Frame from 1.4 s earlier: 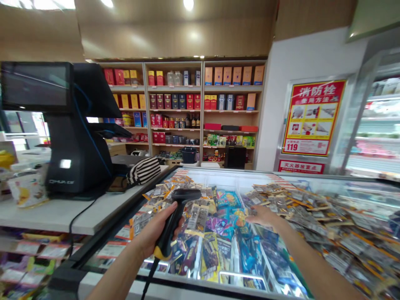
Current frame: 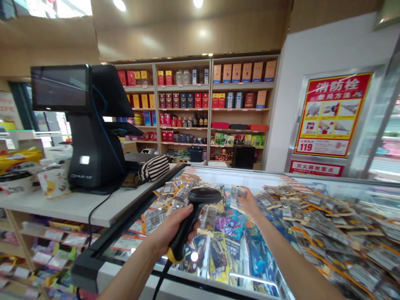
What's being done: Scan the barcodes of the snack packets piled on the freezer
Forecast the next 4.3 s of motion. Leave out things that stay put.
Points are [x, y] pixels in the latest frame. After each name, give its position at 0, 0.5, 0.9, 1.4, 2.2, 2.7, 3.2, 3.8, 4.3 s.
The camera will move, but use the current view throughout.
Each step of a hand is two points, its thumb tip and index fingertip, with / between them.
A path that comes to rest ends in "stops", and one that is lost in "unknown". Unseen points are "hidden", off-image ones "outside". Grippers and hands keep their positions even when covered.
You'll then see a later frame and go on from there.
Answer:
black and yellow barcode scanner: [189, 220] [186, 219] [185, 219] [181, 216] [149, 218] [160, 216] [171, 218] [190, 218] [188, 216]
clear snack packet with yellow edges: [237, 197] [235, 198] [237, 197] [236, 198] [201, 193] [207, 193] [207, 193] hidden hidden
clear snack packet with yellow edges: hidden hidden hidden hidden hidden hidden [246, 207] [239, 196] [237, 196]
left hand: [193, 205]/[201, 216] [190, 204]/[199, 212] [189, 206]/[198, 212] [183, 204]/[192, 211] [153, 204]/[159, 216] [165, 204]/[168, 214] [175, 203]/[180, 218] [193, 202]/[201, 211] [190, 201]/[200, 207]
right hand: [240, 198]/[239, 188] [238, 198]/[237, 188] [239, 198]/[239, 188] [239, 199]/[240, 188] [210, 191]/[207, 191] unknown

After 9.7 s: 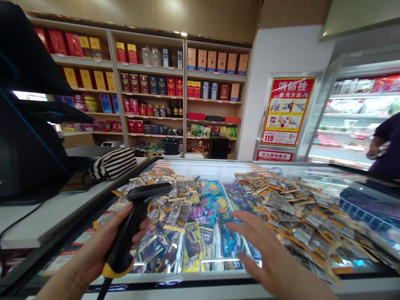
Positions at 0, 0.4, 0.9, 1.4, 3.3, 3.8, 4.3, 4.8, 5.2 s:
black and yellow barcode scanner: [131, 226] [142, 223] [131, 225] [126, 224] [80, 257] [104, 251] [124, 247] [129, 251] [142, 243]
clear snack packet with orange edges: hidden hidden hidden hidden hidden hidden hidden [225, 207] [225, 196]
left hand: [137, 206]/[147, 215] [147, 205]/[157, 215] [140, 204]/[147, 219] [132, 203]/[142, 219] [94, 227]/[105, 238] unknown
right hand: [257, 287]/[246, 261] [249, 211]/[247, 201] [255, 182]/[253, 183] [220, 201]/[221, 193] unknown

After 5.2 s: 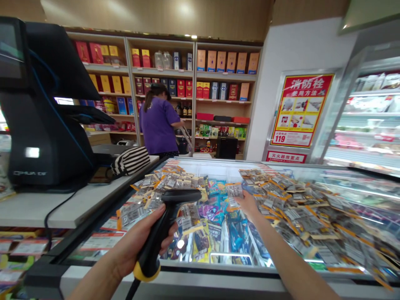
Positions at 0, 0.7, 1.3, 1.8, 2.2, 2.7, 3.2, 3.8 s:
black and yellow barcode scanner: [162, 228] [154, 224] [169, 220] [150, 216] [168, 209] [204, 190] [197, 191] [194, 192]
clear snack packet with orange edges: [234, 194] [221, 188] [223, 188] [199, 190] [192, 182] hidden hidden hidden
clear snack packet with yellow edges: hidden hidden hidden hidden hidden [239, 187] [226, 190] [220, 193]
left hand: [167, 206]/[174, 225] [157, 203]/[167, 219] [172, 200]/[185, 209] [151, 201]/[159, 209] [170, 197]/[176, 205] [203, 180]/[209, 186] [196, 180]/[205, 185] [196, 180]/[204, 186]
right hand: [236, 198]/[235, 193] [220, 192]/[220, 186] [222, 192]/[223, 186] [199, 186]/[206, 181] [184, 186]/[193, 179] [240, 184]/[244, 181] [231, 189]/[233, 188] [229, 188]/[229, 184]

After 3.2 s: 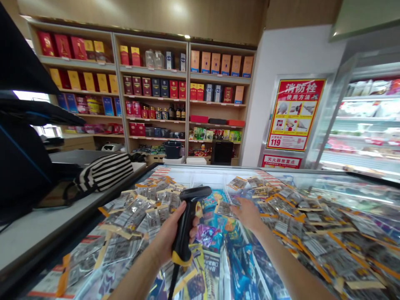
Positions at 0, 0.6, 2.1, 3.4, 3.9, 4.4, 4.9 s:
black and yellow barcode scanner: [188, 221] [184, 224] [181, 219] [171, 213] [178, 220] [188, 228] [188, 230]
clear snack packet with yellow edges: [226, 209] [219, 213] [236, 198] hidden hidden hidden hidden
clear snack packet with orange edges: hidden hidden hidden hidden [233, 187] [236, 204] [237, 202]
left hand: [187, 205]/[199, 210] [186, 205]/[198, 213] [184, 203]/[193, 213] [173, 197]/[185, 204] [180, 201]/[191, 209] [190, 208]/[202, 216] [192, 210]/[204, 218]
right hand: [232, 209]/[234, 205] [230, 207]/[229, 201] [234, 204]/[236, 192] [160, 259]/[166, 225] [226, 187]/[226, 185] [234, 203]/[237, 202] [239, 197]/[240, 194]

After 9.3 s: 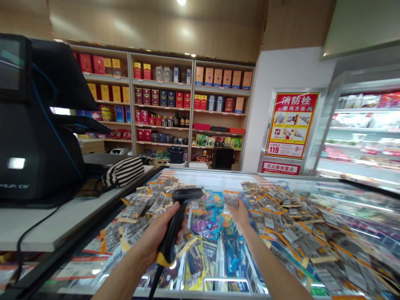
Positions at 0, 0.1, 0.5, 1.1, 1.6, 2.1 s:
black and yellow barcode scanner: [176, 221] [167, 219] [150, 224] [177, 227] [180, 228] [169, 231]
clear snack packet with orange edges: [231, 202] [225, 202] [198, 201] hidden hidden hidden
clear snack packet with yellow edges: hidden hidden hidden hidden [252, 211] [243, 217]
left hand: [179, 205]/[186, 214] [172, 203]/[178, 215] [158, 210]/[162, 216] [182, 211]/[187, 221] [185, 212]/[189, 225] [176, 213]/[179, 227]

